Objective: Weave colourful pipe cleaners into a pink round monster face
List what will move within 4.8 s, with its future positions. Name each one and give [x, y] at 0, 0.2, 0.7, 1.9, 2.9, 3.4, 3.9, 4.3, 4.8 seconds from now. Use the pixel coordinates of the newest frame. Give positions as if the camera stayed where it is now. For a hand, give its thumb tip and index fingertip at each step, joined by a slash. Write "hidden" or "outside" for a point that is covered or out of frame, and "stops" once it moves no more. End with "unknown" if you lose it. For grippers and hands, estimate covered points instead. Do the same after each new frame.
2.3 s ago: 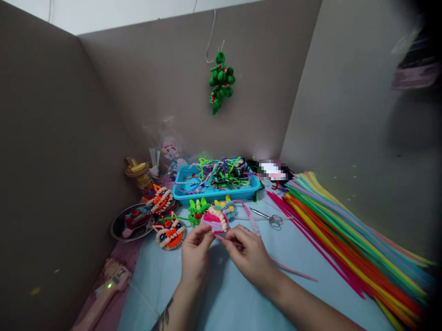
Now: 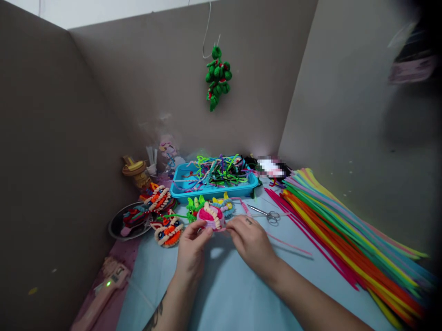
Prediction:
pink round pipe-cleaner monster face: [211, 218] [213, 218] [220, 218] [222, 247] [221, 255] [221, 256] [223, 260] [225, 262] [218, 250]
left hand: [212, 228]/[205, 222] [211, 229]/[205, 222] [216, 228]/[213, 218] [219, 234]/[218, 228] [218, 237]/[217, 225] [218, 239]/[219, 235] [221, 241]/[212, 218] [222, 242]/[210, 215] [213, 229]/[202, 211]

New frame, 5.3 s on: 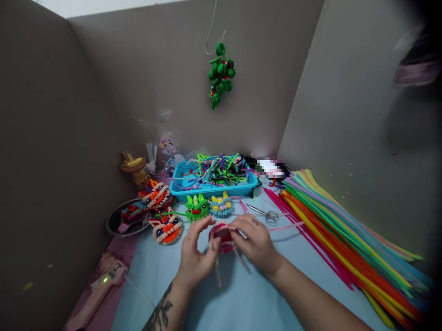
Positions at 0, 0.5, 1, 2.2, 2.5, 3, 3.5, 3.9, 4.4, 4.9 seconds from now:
pink round pipe-cleaner monster face: [222, 239] [226, 253] [226, 252] [217, 234] [216, 232] [213, 230] [217, 232] [210, 228] [220, 244] [221, 243]
left hand: [218, 240]/[209, 216] [221, 247]/[228, 224] [227, 256]/[233, 231] [225, 242]/[223, 221] [226, 242]/[220, 219] [224, 237]/[214, 216] [223, 238]/[217, 218] [222, 234]/[210, 213] [216, 230]/[218, 236] [215, 228]/[216, 239]
right hand: [234, 229]/[227, 231] [237, 240]/[230, 244] [235, 244]/[227, 244] [226, 233]/[231, 240] [225, 232]/[228, 239] [225, 230]/[222, 231] [224, 229]/[226, 240] [223, 229]/[219, 232] [223, 234]/[221, 239] [229, 233]/[222, 233]

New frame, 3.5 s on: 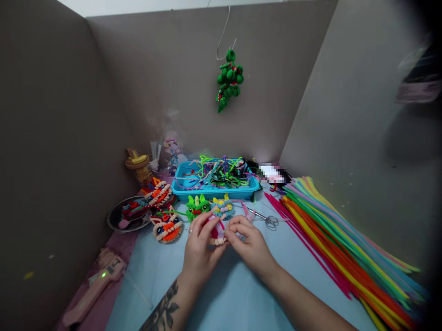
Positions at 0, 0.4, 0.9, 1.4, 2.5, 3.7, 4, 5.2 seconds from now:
pink round pipe-cleaner monster face: [218, 233] [212, 228] [221, 245] [222, 244] [221, 251] [226, 256] [230, 252] [223, 221]
left hand: [224, 238]/[220, 218] [224, 235]/[212, 213] [218, 230]/[219, 237] [217, 229]/[217, 239] [219, 231]/[219, 239] [223, 238]/[224, 243] [222, 242]/[226, 253] [218, 232]/[217, 227]
right hand: [226, 230]/[227, 240] [225, 230]/[221, 233] [224, 235]/[222, 240] [231, 234]/[223, 233] [227, 236]/[222, 238] [227, 232]/[228, 235] [229, 232]/[228, 233] [229, 236]/[221, 235]

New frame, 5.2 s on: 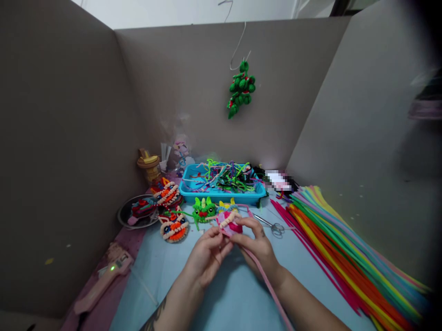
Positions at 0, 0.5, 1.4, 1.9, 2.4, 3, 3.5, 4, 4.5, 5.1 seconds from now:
pink round pipe-cleaner monster face: [230, 223] [227, 228] [223, 222] [218, 220] [221, 218] [230, 217] [233, 216] [239, 213] [244, 210] [234, 215]
left hand: [225, 234]/[224, 229] [226, 231]/[223, 233] [217, 229]/[209, 225] [219, 228]/[210, 225] [221, 228]/[214, 219] [236, 237]/[228, 231] [240, 240]/[236, 239] [244, 245]/[236, 234] [221, 236]/[223, 237] [237, 244]/[238, 247]
right hand: [235, 239]/[229, 237] [237, 239]/[231, 239] [235, 238]/[231, 239] [228, 236]/[230, 234] [233, 230]/[233, 237] [243, 221]/[244, 232] [246, 220]/[247, 231] [250, 217]/[253, 225] [254, 213]/[257, 220] [246, 218]/[248, 226]

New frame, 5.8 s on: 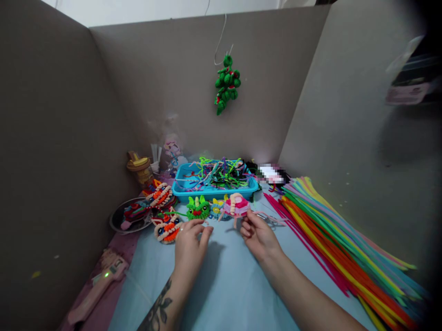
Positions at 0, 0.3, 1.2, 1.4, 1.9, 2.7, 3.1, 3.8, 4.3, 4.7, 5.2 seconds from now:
pink round pipe-cleaner monster face: [236, 206] [236, 206] [234, 208] [227, 213] [213, 229] [216, 234] [219, 238] [224, 241] [226, 229] [224, 229] [221, 234]
left hand: [208, 228]/[210, 232] [200, 226]/[204, 214] [190, 215]/[194, 217] [196, 220]/[197, 215] [220, 240]/[212, 211] [225, 246]/[220, 219] [229, 253]/[225, 221] [220, 236]/[218, 223] [228, 242]/[222, 233] [219, 236]/[220, 232] [213, 231]/[217, 228]
right hand: [246, 208]/[249, 215] [246, 209]/[250, 216] [243, 212]/[246, 219] [235, 215]/[239, 224] [222, 238]/[221, 244] [228, 232]/[226, 234] [230, 228]/[229, 231] [230, 224]/[233, 234] [233, 220]/[233, 231] [229, 219]/[231, 233] [225, 223]/[227, 233]

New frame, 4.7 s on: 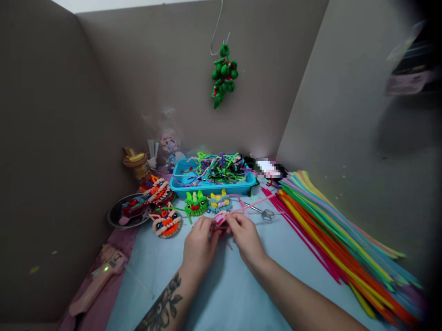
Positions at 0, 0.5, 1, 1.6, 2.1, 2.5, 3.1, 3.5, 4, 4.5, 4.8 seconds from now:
pink round pipe-cleaner monster face: [220, 223] [218, 228] [214, 229] [212, 233] [212, 233] [211, 233] [213, 235] [213, 235] [213, 236] [217, 244] [219, 243]
left hand: [216, 230]/[217, 226] [210, 225]/[214, 222] [203, 221]/[205, 220] [206, 222]/[205, 223] [205, 221]/[203, 222] [205, 220]/[203, 221] [201, 217]/[202, 222] [189, 208]/[191, 211] [207, 230]/[208, 219] [213, 233]/[219, 222] [215, 231]/[221, 228]
right hand: [226, 213]/[228, 226] [222, 217]/[224, 226] [226, 224]/[221, 215] [230, 216]/[215, 240] [235, 207]/[219, 229] [239, 205]/[230, 231] [242, 203]/[237, 230] [297, 190]/[283, 207] [222, 233]/[208, 226] [215, 229]/[208, 229] [213, 227]/[213, 229]

